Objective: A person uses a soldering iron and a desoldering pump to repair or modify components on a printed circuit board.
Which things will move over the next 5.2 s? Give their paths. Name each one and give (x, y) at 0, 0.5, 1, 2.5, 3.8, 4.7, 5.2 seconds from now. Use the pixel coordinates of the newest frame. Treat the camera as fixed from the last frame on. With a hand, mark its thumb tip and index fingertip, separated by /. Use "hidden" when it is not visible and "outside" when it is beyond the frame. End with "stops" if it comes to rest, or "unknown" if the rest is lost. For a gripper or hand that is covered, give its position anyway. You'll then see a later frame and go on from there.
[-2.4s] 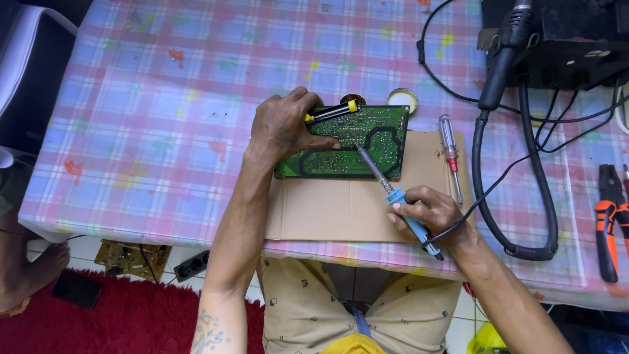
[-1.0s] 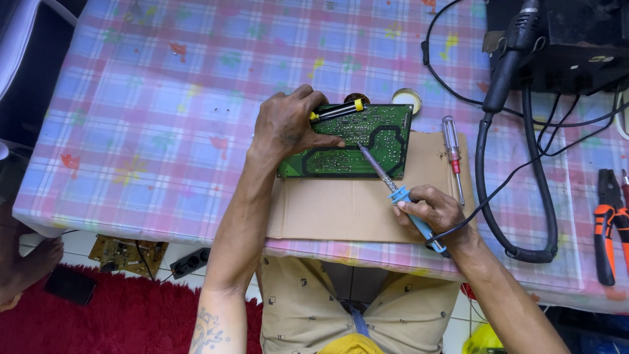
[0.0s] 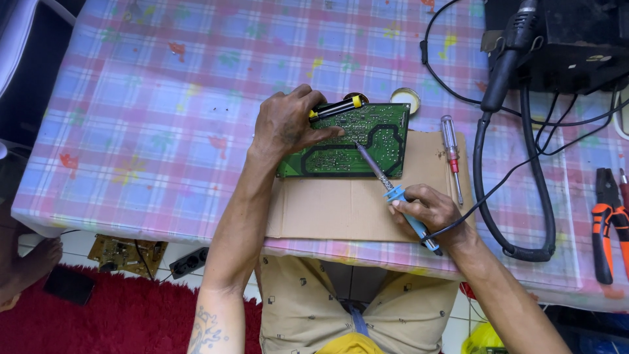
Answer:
blue-handled soldering iron: (396, 195) (395, 195) (395, 194) (397, 193) (395, 193) (414, 175) (421, 172)
right hand: (394, 211)/(395, 206) (392, 212)/(393, 208) (394, 210)/(393, 207) (394, 209)/(395, 204) (394, 206)/(393, 203) (419, 177)/(421, 167) (427, 171)/(426, 167)

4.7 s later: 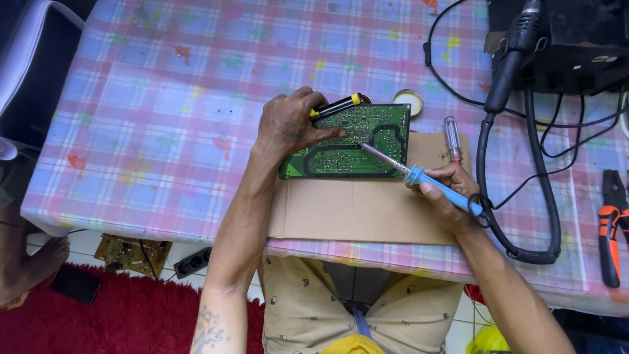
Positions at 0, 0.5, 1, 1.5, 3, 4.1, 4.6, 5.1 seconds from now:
blue-handled soldering iron: (417, 176) (424, 173) (419, 176) (419, 177) (410, 185) (401, 186) stops
right hand: (422, 178)/(424, 168) (430, 172)/(429, 168) (420, 179)/(425, 169) (422, 182)/(428, 172) (411, 197)/(417, 186) (402, 201)/(407, 189) (400, 202)/(405, 191) (400, 206)/(404, 194)

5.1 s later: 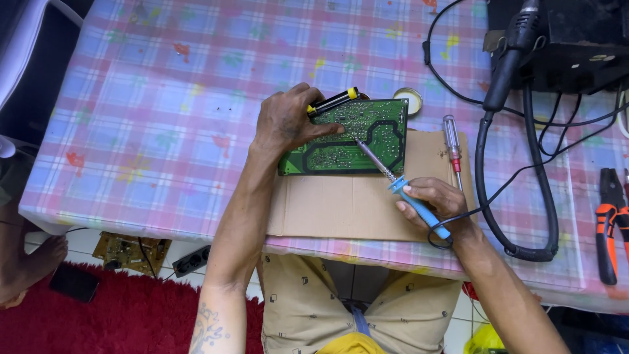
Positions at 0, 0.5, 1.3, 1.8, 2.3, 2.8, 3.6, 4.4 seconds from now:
right hand: (399, 204)/(403, 192) (405, 199)/(410, 183) (405, 200)/(396, 199) (395, 208)/(391, 200) (402, 204)/(395, 202) (404, 203)/(406, 195) (397, 204)/(398, 190) (402, 204)/(409, 179)

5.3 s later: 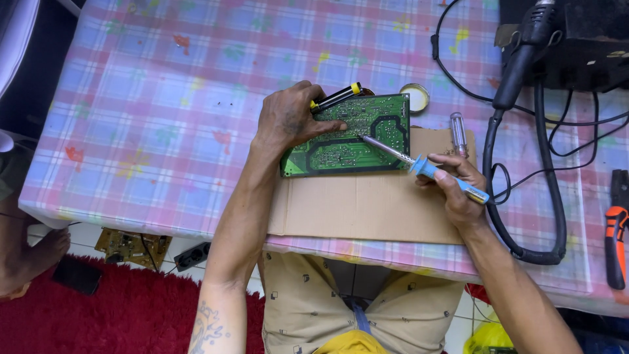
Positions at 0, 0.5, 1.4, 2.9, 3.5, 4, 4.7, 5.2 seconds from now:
blue-handled soldering iron: (421, 167) (408, 179) (400, 190) (413, 180) stops
right hand: (438, 170)/(432, 155) (411, 199)/(408, 186) (405, 211)/(399, 209) (421, 194)/(429, 180) (416, 199)/(422, 184) stops

